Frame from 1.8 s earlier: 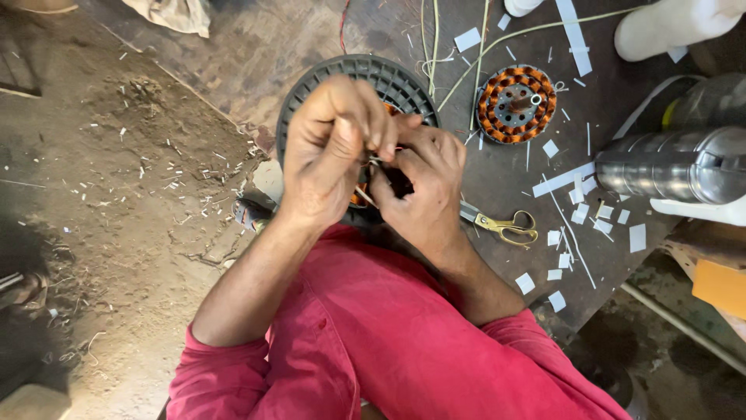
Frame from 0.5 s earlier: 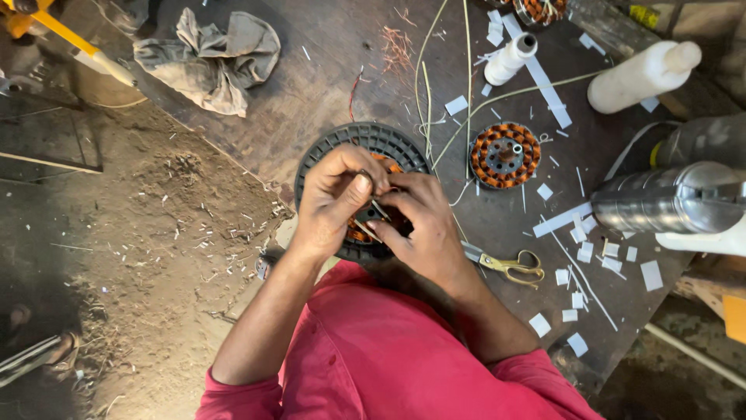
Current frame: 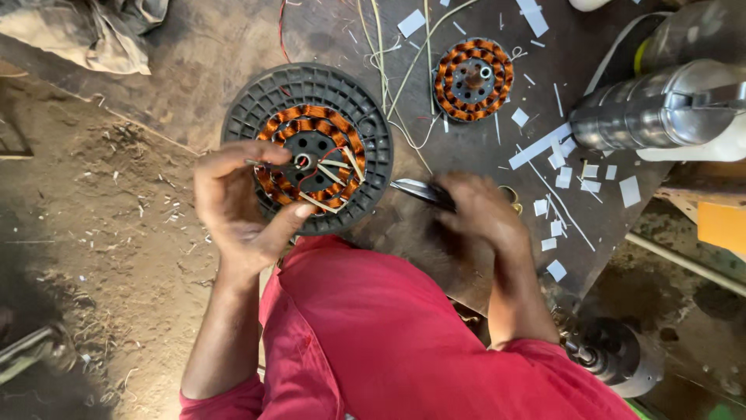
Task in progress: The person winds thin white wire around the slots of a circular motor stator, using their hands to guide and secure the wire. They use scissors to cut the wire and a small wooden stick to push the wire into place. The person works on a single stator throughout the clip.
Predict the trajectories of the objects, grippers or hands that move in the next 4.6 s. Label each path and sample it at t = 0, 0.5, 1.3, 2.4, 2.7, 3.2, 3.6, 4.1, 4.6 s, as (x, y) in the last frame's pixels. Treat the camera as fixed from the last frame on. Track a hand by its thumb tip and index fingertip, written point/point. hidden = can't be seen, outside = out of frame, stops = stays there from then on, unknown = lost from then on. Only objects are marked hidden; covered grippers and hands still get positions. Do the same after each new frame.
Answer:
brass-handled scissors: (452, 199) (463, 195) (382, 146) (400, 192) (375, 196) (413, 160) (451, 224) (475, 251) (475, 251)
thin black lead wire: (275, 163) (299, 178) (297, 191) hidden hidden (308, 179) (304, 163) (304, 142) (322, 145)
left hand: (312, 204)/(261, 161) (325, 188)/(311, 167) (308, 198)/(290, 176) (309, 196)/(292, 173) (315, 194)/(301, 173) (330, 184)/(314, 168) (328, 174)/(310, 160) (299, 158)/(289, 148) (316, 166)/(306, 145)
right hand: (443, 208)/(439, 180) (455, 180)/(453, 185) (372, 182)/(395, 155) (375, 193)/(397, 190) (365, 199)/(382, 193) (399, 194)/(408, 167) (429, 217)/(433, 208) (343, 162)/(333, 133) (346, 162)/(334, 150)

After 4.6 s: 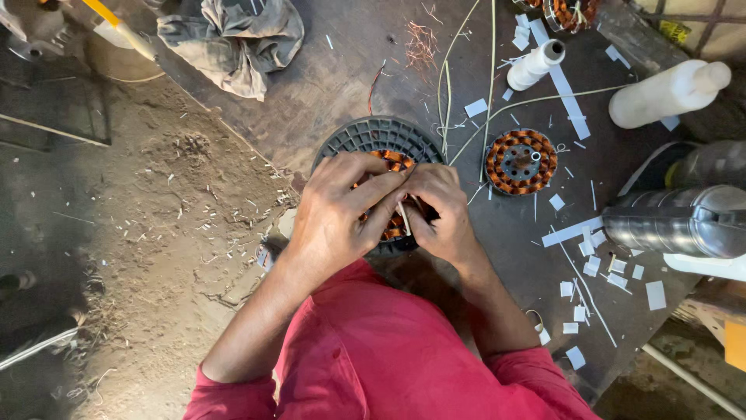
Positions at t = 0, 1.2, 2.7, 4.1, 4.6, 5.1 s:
thin black lead wire: (399, 182) (388, 181) (388, 191) (386, 180) (391, 169) (388, 176)
left hand: (397, 197)/(396, 178) (394, 190)/(392, 180) (379, 198)/(377, 182) (384, 181)/(378, 176) (393, 187)/(382, 181) (382, 181)/(375, 185)
right hand: (406, 202)/(402, 189) (400, 201)/(399, 181) (396, 210)/(389, 194) (391, 205)/(394, 189) stops

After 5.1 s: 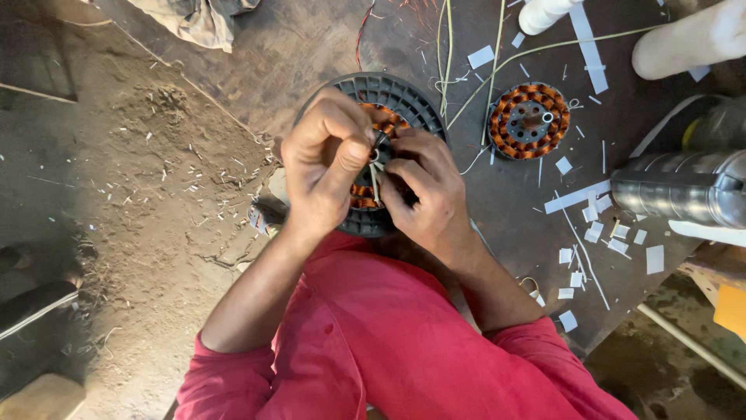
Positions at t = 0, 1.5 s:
thin black lead wire: (379, 140) (402, 135)
right hand: (381, 176)/(389, 165) (364, 173)/(366, 154)

